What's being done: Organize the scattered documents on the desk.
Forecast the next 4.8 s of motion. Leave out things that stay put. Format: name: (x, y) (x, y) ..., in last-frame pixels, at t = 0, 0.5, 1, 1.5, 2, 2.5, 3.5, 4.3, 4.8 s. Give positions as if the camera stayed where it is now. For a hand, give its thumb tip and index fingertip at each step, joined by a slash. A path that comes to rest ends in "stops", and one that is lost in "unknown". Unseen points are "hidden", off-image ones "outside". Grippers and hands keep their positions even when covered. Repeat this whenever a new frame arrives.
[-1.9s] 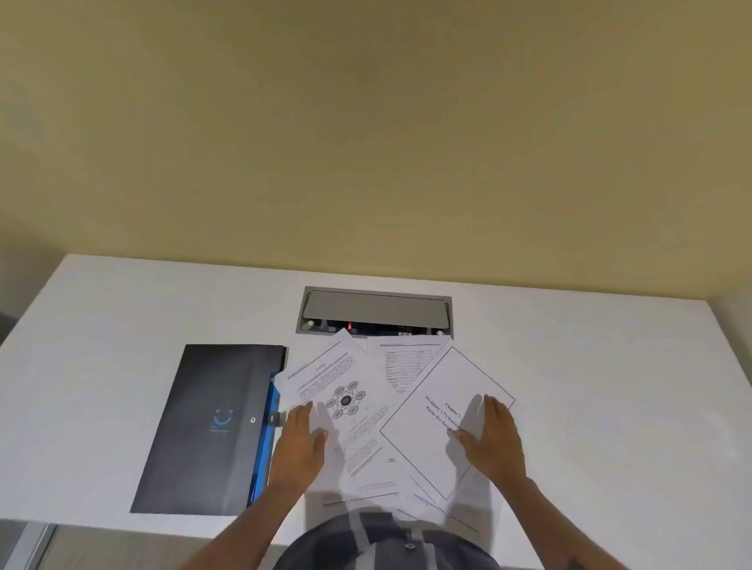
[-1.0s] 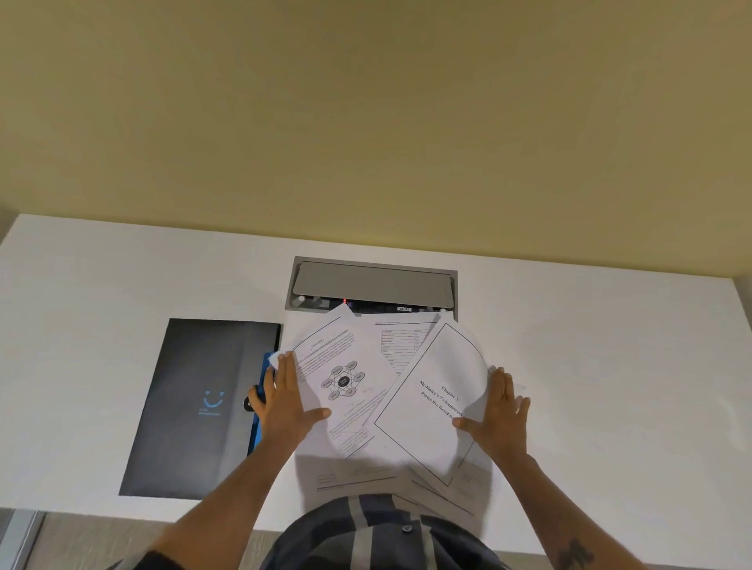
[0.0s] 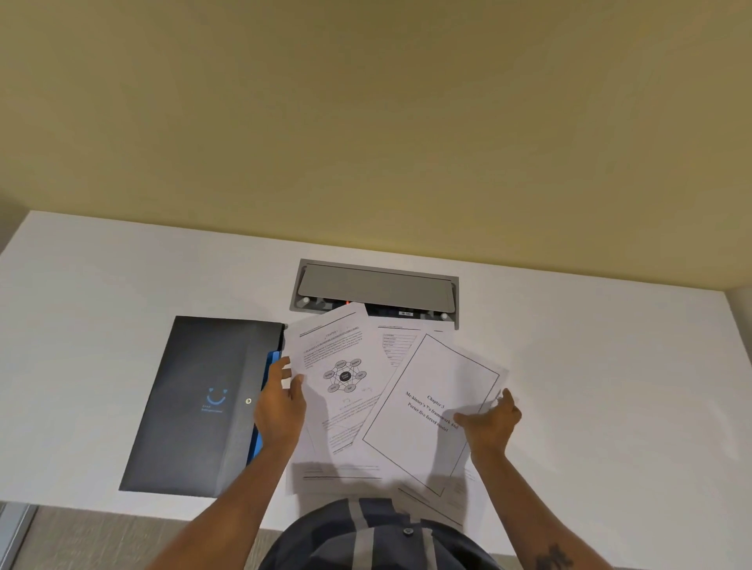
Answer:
bordered chapter title page: (430, 410) (417, 410) (371, 420) (356, 452) (351, 464) (346, 472) (348, 444) (353, 464) (335, 469)
page with circular diagram: (342, 381) (338, 385) (310, 417) hidden hidden hidden hidden hidden hidden
page with printed table: (399, 346) (399, 346) (399, 346) (399, 346) (415, 399) (413, 399) (444, 428) hidden hidden
text page with headings and list: hidden (477, 523) (477, 523) (477, 523) (477, 523) (477, 523) (477, 523) (477, 523) (469, 493)
left hand: (302, 375)/(285, 361) (303, 365)/(297, 360) (307, 396)/(306, 386) (321, 430)/(310, 419) (309, 451)/(299, 441) (301, 468)/(287, 452) (297, 437)/(293, 418) (306, 457)/(303, 445) (285, 473)/(285, 460)
right hand: (450, 421)/(499, 395) (453, 405)/(459, 415) (404, 394)/(408, 387) (430, 407)/(436, 392) (427, 388)/(451, 339) (427, 383)/(445, 325) (463, 370)/(456, 374) (443, 410)/(450, 398) (459, 450)/(506, 402)

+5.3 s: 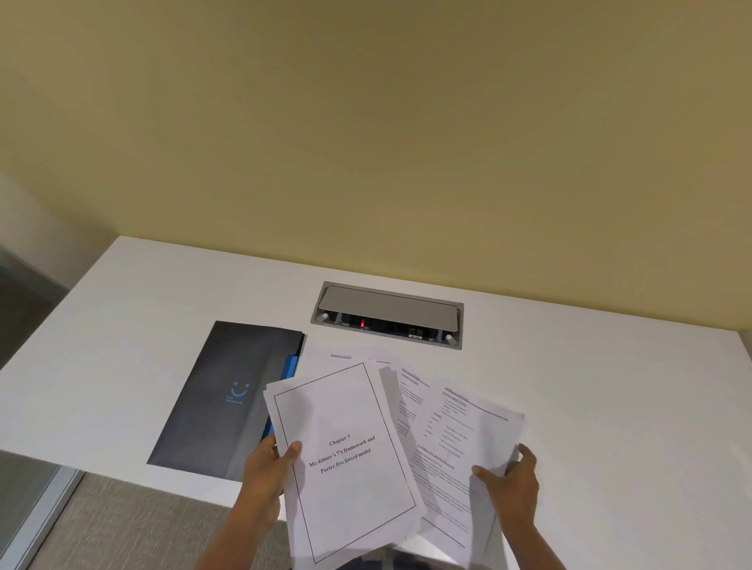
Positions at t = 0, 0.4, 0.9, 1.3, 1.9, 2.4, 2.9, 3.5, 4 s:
bordered chapter title page: (343, 452) (345, 444) (358, 453) (345, 466) (320, 468) (323, 460) (323, 444) (334, 444) (331, 449)
text page with headings and list: (456, 463) (463, 451) (420, 475) hidden hidden hidden hidden hidden hidden
page with text paragraphs: (408, 400) (408, 400) (408, 400) (408, 400) (405, 427) (415, 434) (465, 419) (379, 460) hidden
left hand: (297, 445)/(296, 433) (301, 434)/(305, 422) (312, 441)/(318, 432) (300, 458)/(305, 445) (270, 472)/(273, 458) (275, 461)/(278, 449) (277, 444)/(283, 433) (294, 441)/(302, 429) (285, 449)/(291, 438)
right hand: (472, 474)/(514, 456) (507, 436)/(504, 443) (419, 429)/(405, 422) (414, 401)/(403, 420) (417, 442)/(450, 394) (459, 418)/(463, 421) (536, 396)/(534, 389) (415, 397)/(407, 399) (381, 384)/(368, 403)

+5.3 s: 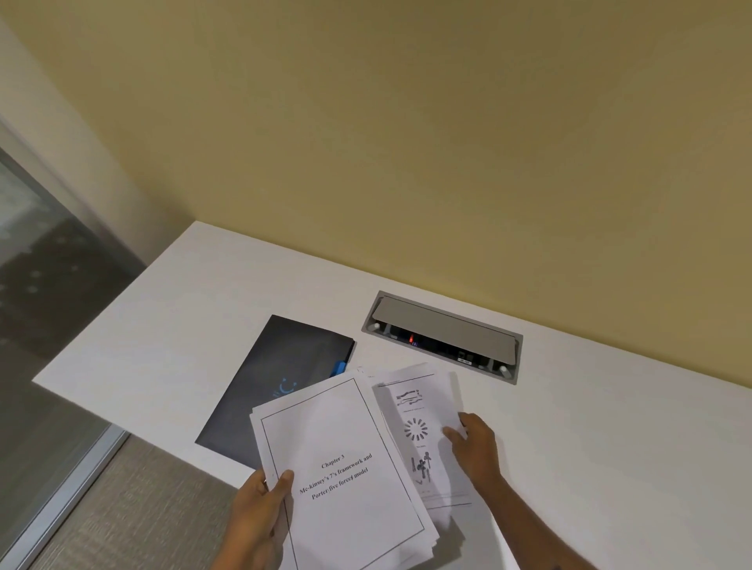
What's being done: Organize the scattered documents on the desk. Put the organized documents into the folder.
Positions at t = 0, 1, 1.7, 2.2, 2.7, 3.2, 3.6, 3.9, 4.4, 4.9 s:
bordered chapter title page: (337, 476) (353, 476) (319, 505) (315, 504) (323, 483) (355, 461) (378, 464) (395, 460) (427, 422) (441, 443)
page with two illustrations: hidden (412, 403) (391, 441) (391, 443) (412, 442) (443, 442) hidden hidden hidden hidden
left hand: (290, 478)/(294, 466) (309, 476)/(316, 461) (276, 517)/(273, 491) (270, 514)/(268, 490) (278, 495)/(282, 473) (312, 457)/(315, 436) (335, 456)/(342, 436) (351, 454)/(353, 431) (385, 417)/(378, 390) (387, 439)/(387, 422)
right hand: (450, 434)/(455, 427) (396, 453)/(386, 451) (402, 429)/(424, 372) (394, 432)/(417, 379) (442, 428)/(443, 432) (453, 427)/(441, 420) (438, 435)/(422, 435) (457, 417)/(439, 421) (463, 433)/(469, 416) (459, 464)/(471, 448)

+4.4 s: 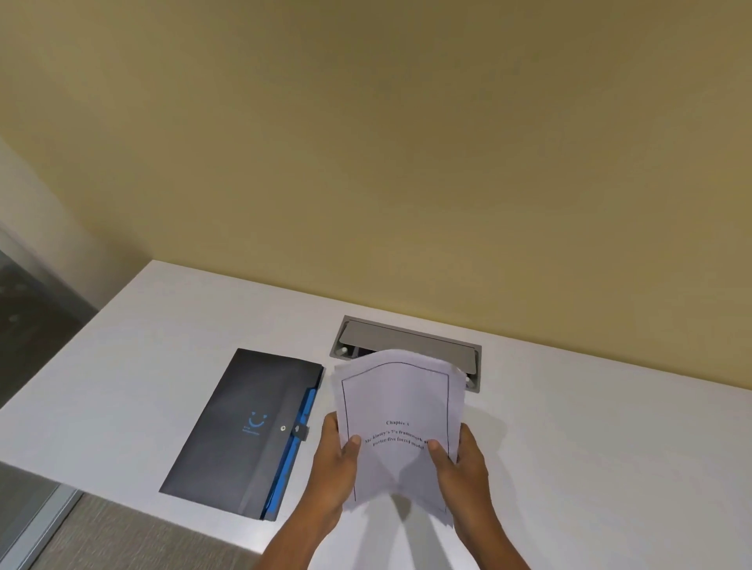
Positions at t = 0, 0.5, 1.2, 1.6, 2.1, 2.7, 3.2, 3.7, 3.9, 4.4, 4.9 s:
black and blue smiley folder: (246, 428) (246, 428) (246, 428) (242, 424) (233, 419) (260, 427) (334, 431) (349, 443) (354, 445) (358, 451) (359, 462)
bordered chapter title page: (397, 434) (413, 454) (422, 467) (432, 491) (436, 504) (409, 441) (396, 420) (376, 434) (370, 435) (367, 447) hidden
left hand: (357, 434)/(349, 409) (362, 457)/(360, 440) (349, 471)/(349, 446) (279, 513)/(256, 466) (273, 474)/(251, 431) (259, 476)/(262, 414) (322, 480)/(321, 422) (342, 487)/(332, 437) (365, 462)/(334, 435) (346, 462)/(330, 434) (403, 475)/(397, 449)
right hand: (432, 440)/(436, 422) (432, 472)/(441, 455) (432, 472)/(437, 469) (450, 507)/(458, 501) (453, 522)/(465, 515) (435, 458)/(440, 446) (417, 423)/(419, 417) (391, 415)/(394, 412) (377, 417)/(382, 415) (362, 438)/(374, 428) (405, 456)/(408, 453)

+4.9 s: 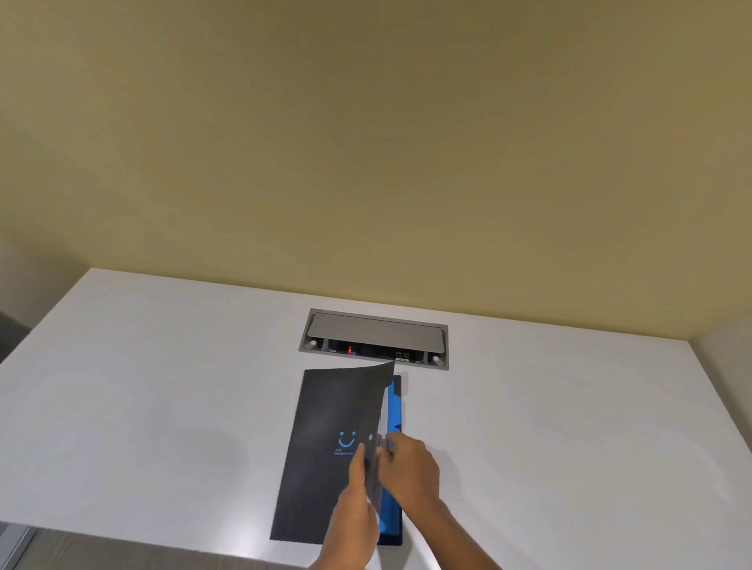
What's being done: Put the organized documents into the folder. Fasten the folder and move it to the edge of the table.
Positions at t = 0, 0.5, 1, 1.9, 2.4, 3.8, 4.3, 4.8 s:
black and blue smiley folder: (337, 451) (335, 450) (334, 450) (333, 446) (337, 450) (221, 364) (234, 329) (234, 327)
left hand: (382, 457)/(374, 434) (368, 525)/(354, 465) (340, 517)/(321, 468) (340, 519)/(320, 468) (290, 477)/(273, 459) (162, 376)/(176, 399) (178, 334)/(195, 352) (183, 329)/(198, 347)
right hand: (383, 439)/(385, 437) (412, 476)/(408, 474) (382, 450)/(380, 447) (375, 442)/(381, 437) (411, 472)/(403, 478) (272, 377)/(281, 374) (274, 349)/(288, 347) (274, 347)/(286, 343)

